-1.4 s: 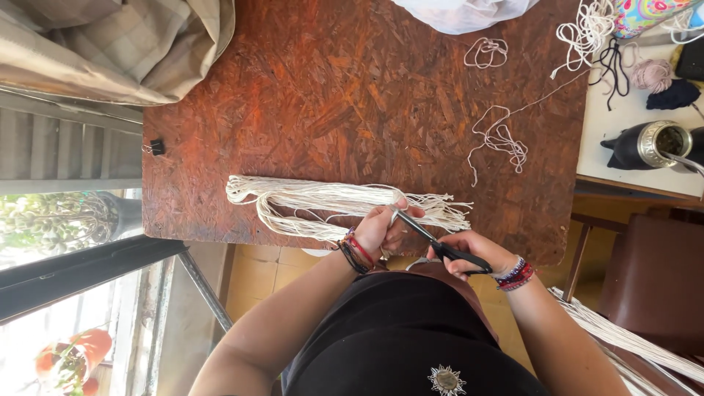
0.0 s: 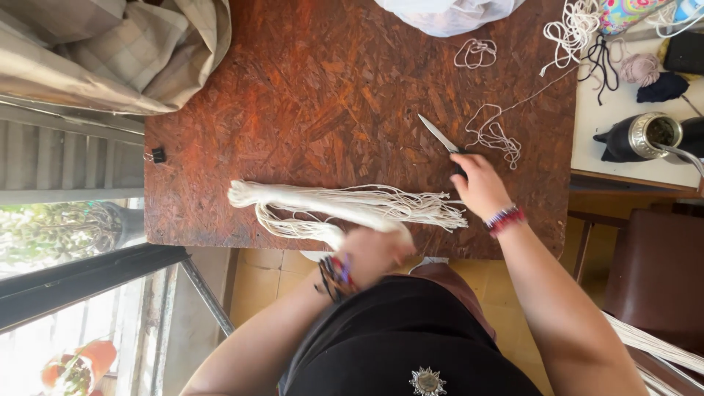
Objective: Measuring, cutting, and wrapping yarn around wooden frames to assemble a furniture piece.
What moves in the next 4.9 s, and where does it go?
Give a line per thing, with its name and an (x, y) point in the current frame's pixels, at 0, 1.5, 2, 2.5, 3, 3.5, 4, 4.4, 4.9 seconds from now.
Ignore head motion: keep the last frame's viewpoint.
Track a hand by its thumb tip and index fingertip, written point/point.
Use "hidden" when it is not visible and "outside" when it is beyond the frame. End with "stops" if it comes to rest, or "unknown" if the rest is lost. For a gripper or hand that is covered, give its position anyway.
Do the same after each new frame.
black-handled scissors: (453, 152) outside hidden hidden hidden hidden hidden hidden hidden
bundle of cream yarn strands: (341, 206) outside outside outside outside outside outside outside outside
left hand: (413, 243)/(397, 245) outside outside outside outside outside outside outside outside
right hand: (454, 180)/(451, 159) outside outside outside outside outside outside outside outside

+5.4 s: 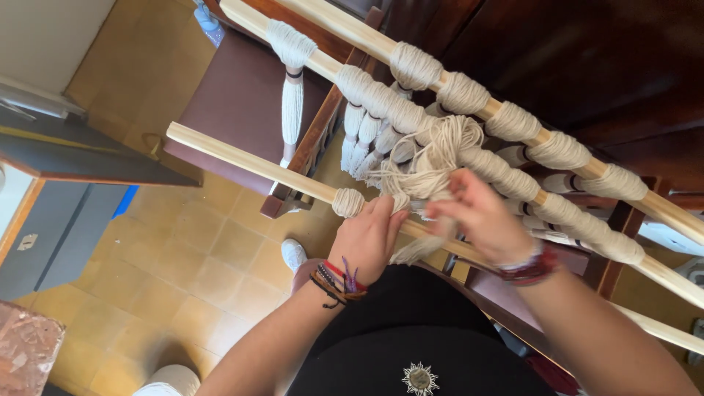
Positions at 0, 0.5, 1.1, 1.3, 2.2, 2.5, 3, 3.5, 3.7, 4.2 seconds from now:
bundle of cream yarn strands: (429, 171) (430, 218) (420, 214) (420, 227) (408, 230) (407, 224) (401, 223) (397, 225) (399, 221) (411, 160)
left hand: (406, 213)/(389, 220) (403, 214)/(390, 221) (434, 225)/(408, 230) (444, 244)/(420, 238) (417, 256)/(405, 243) (403, 257)/(397, 236) (390, 255)/(390, 235) (386, 256)/(387, 257) (381, 258)/(381, 259) (375, 232)/(376, 232)
right hand: (436, 203)/(449, 190) (461, 213)/(454, 206) (445, 221)/(429, 187) (426, 241)/(404, 201) (430, 211)/(408, 197) (443, 248)/(431, 242) (386, 224)/(402, 198) (396, 226)/(393, 221) (393, 230)/(394, 215) (389, 224)/(390, 218)

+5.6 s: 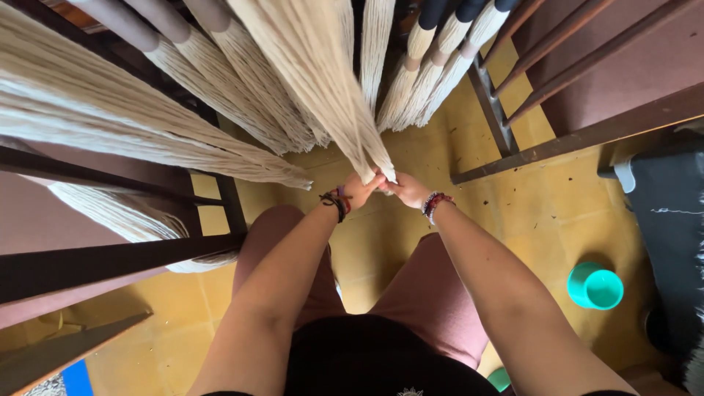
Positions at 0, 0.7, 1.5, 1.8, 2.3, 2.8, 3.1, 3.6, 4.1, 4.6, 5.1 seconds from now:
bundle of cream yarn strands: (328, 88) (326, 86) (332, 78) (338, 78) (347, 76) (345, 87) (334, 93) (304, 100) (304, 90) (338, 58) (324, 46)
left hand: (389, 175)/(384, 175) (383, 167)/(377, 159) (381, 164)/(375, 160) (381, 166)/(375, 164) (376, 169)/(371, 171) (381, 183)/(378, 168) (371, 173)/(371, 174) (346, 149)/(352, 152) (351, 157)/(355, 159) (358, 187)/(352, 176) (354, 119)/(335, 91)
right hand: (381, 184)/(378, 183) (375, 173)/(374, 176) (377, 174)/(376, 176) (376, 174)/(375, 177) (367, 176)/(370, 179) (360, 196)/(363, 177) (359, 216)/(363, 207) (385, 223)/(388, 231) (389, 224)/(394, 221) (357, 216)/(359, 185) unknown

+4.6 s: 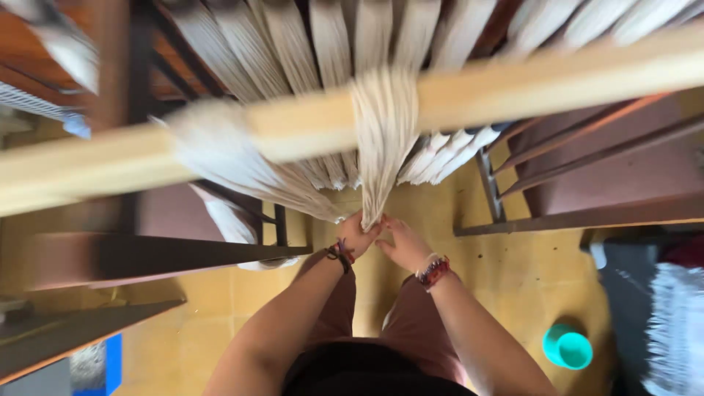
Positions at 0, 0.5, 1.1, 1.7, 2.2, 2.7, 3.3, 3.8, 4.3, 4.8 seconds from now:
bundle of cream yarn strands: (383, 137) (393, 173) (378, 143) (300, 156) (270, 152) (242, 154) (223, 161) (255, 157) (262, 160) (251, 161)
bundle of cream yarn strands: (236, 160) (236, 160) (236, 160) (236, 160) (337, 174) (330, 178) (329, 173) (335, 172) (329, 173) (328, 173)
left hand: (382, 225)/(379, 216) (401, 207)/(392, 188) (408, 151)/(364, 112) (332, 203)/(302, 189) (320, 172)/(262, 184) (262, 190)/(280, 200) (294, 192)/(274, 175) (300, 195)/(297, 202) (289, 197)/(313, 206) (284, 191)/(307, 204)
right hand: (378, 245)/(382, 223) (416, 293)/(397, 249) (407, 154)/(380, 97) (322, 169)/(306, 116) (290, 167)/(276, 117) (274, 169)/(250, 94) (247, 163)/(197, 140) (270, 151)/(207, 139) (266, 138)/(242, 139) (250, 123)/(206, 130)

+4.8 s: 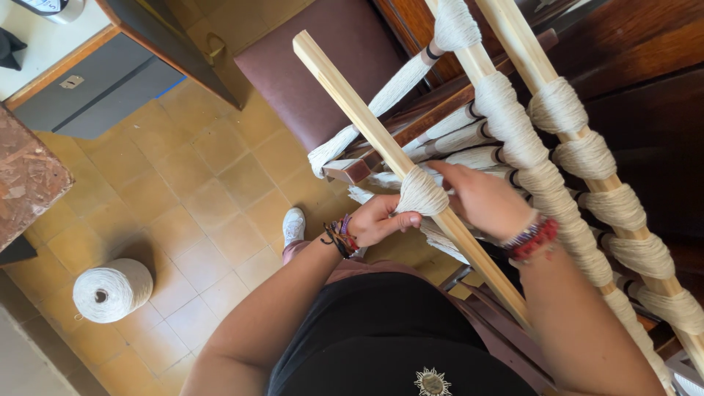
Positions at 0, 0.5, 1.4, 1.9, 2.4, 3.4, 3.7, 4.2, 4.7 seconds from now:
bundle of cream yarn strands: (427, 196) (426, 197) (432, 197) (430, 198) (425, 197) (412, 197) (413, 201) (419, 196) (407, 210)
left hand: (423, 218)/(419, 226) (423, 220)/(423, 198) (426, 208)/(410, 200) (412, 204)/(402, 202) (418, 211)/(395, 175) (372, 228)/(367, 215) (393, 235)/(390, 214) (412, 218)/(396, 183) (431, 217)/(419, 214)
right hand: (445, 192)/(429, 169) (435, 208)/(420, 180) (442, 187)/(434, 179) (447, 187)/(445, 185) (440, 203)/(445, 200) (439, 209)/(446, 202) (439, 210)/(446, 202) (439, 208)/(445, 201) (410, 178)/(402, 139)

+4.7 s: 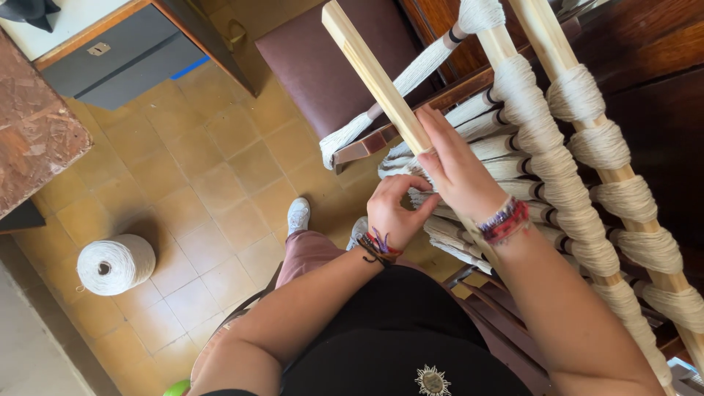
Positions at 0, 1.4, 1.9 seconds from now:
left hand: (441, 195)/(430, 192) (384, 204)/(377, 188) (416, 191)/(407, 172)

